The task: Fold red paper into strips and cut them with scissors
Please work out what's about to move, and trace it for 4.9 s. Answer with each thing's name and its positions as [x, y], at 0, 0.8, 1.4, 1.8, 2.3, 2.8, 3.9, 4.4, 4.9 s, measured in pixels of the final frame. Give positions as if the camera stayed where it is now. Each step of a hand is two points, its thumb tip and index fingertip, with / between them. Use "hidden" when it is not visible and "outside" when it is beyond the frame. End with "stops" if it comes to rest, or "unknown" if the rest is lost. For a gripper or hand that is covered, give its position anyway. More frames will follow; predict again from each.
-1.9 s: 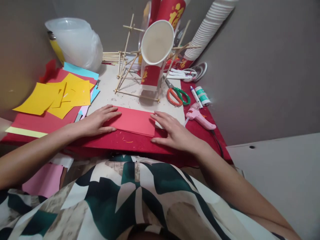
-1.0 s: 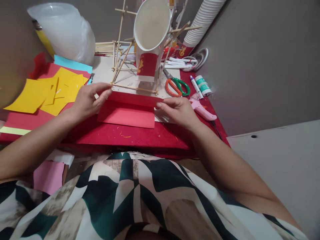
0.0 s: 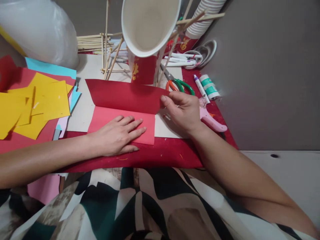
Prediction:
folded red paper sheet: [124, 110] [126, 112] [125, 112] [124, 123] [125, 113] [125, 112] [123, 113] [123, 111] [122, 114]
left hand: [138, 148]/[144, 128] [138, 154]/[146, 131] [140, 155]/[147, 130] [139, 154]/[146, 129] [139, 154]/[146, 129] [139, 156]/[144, 125] [141, 153]/[143, 127] [137, 125]/[142, 110] [128, 115]/[137, 107]
right hand: [160, 97]/[167, 110] [159, 100]/[165, 113] [160, 100]/[165, 113] [152, 113]/[149, 111] [153, 111]/[151, 111] [154, 110]/[152, 112] [153, 107]/[157, 114] [149, 122]/[150, 117] [150, 121]/[151, 116]

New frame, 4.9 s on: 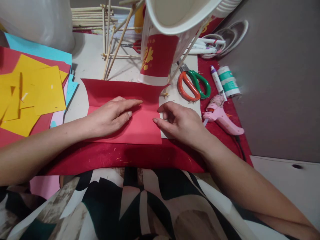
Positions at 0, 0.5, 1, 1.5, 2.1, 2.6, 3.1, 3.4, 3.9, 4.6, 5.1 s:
folded red paper sheet: [125, 111] [124, 110] [124, 109] [124, 110] [126, 113] [127, 111] [126, 111] [124, 109] [124, 107] [112, 109] [112, 112]
left hand: [133, 113]/[143, 103] [133, 121]/[140, 105] [137, 130]/[143, 111] [138, 150]/[150, 123] [142, 163]/[154, 133] [141, 163]/[152, 134] [141, 164]/[150, 136] [140, 165]/[149, 135] [139, 160]/[144, 132] [130, 160]/[139, 133] [116, 160]/[126, 138]
right hand: [156, 120]/[158, 114] [159, 117]/[159, 120] [159, 113]/[159, 117] [157, 113]/[157, 116] [156, 114]/[156, 118] [155, 113]/[156, 117] [156, 114]/[156, 118] [157, 119]/[154, 114] [138, 159]/[140, 129] [135, 168]/[134, 140] [135, 170]/[137, 140]

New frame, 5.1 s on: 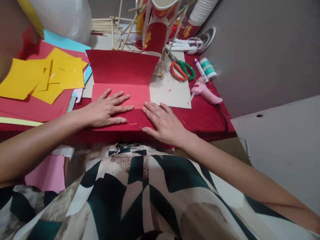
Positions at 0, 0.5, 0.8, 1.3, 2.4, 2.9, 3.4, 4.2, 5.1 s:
folded red paper sheet: [122, 85] [122, 84] [122, 83] [124, 84] [127, 90] [129, 101] [129, 103] [128, 101] [131, 56]
left hand: [125, 121]/[132, 108] [98, 118]/[101, 106] [99, 110]/[100, 106] [92, 77]/[90, 60] [114, 98]/[124, 89] [122, 117]/[129, 98] [117, 119]/[125, 100] [119, 93]/[113, 92] [120, 57]/[124, 71]
right hand: [141, 129]/[141, 109] [141, 129]/[140, 110] [146, 127]/[146, 111] [154, 83]/[152, 73] [156, 79]/[149, 79] [145, 109]/[137, 92] [147, 113]/[140, 99] [142, 91]/[138, 80] [158, 58]/[149, 76]

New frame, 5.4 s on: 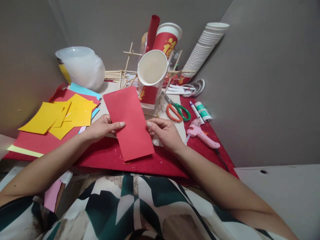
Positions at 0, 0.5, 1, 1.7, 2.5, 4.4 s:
folded red paper sheet: [129, 124] [133, 140] [133, 144] [132, 129] [133, 151] [116, 135]
left hand: [128, 125]/[123, 128] [135, 125]/[135, 131] [137, 129]/[133, 138] [134, 126]/[131, 131] [131, 125]/[126, 129] [99, 104]/[98, 108]
right hand: [145, 123]/[143, 128] [145, 122]/[148, 132] [148, 117]/[148, 127] [147, 118]/[149, 132] [131, 136]/[145, 145] [202, 107]/[199, 109]

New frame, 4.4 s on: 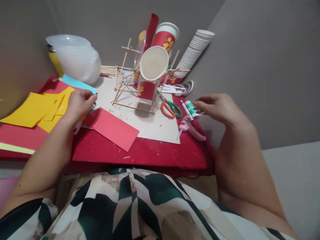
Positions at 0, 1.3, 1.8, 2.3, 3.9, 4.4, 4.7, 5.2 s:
small red-handled scissors: hidden hidden hidden hidden [134, 87] [132, 85] [131, 83] [128, 81]
right hand: [192, 104]/[190, 106] [199, 128]/[195, 128] [184, 126]/[182, 126] unknown

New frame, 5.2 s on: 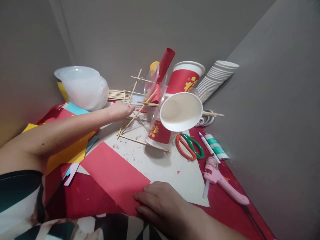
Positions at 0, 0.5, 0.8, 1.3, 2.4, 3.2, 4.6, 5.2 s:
small red-handled scissors: [138, 110] [121, 105] [113, 100] [114, 73] [110, 89] [116, 112] hidden outside
left hand: [126, 112]/[129, 113] [116, 112]/[115, 115] [117, 107]/[114, 109] [116, 85]/[117, 85] [114, 99]/[110, 101] [116, 128]/[114, 126] outside/[185, 196] [120, 180]/[118, 153]
right hand: [136, 207]/[139, 207] [139, 209]/[136, 205] [139, 209]/[135, 203] [139, 208]/[135, 203] [140, 208]/[134, 200] [125, 107]/[124, 108] unknown

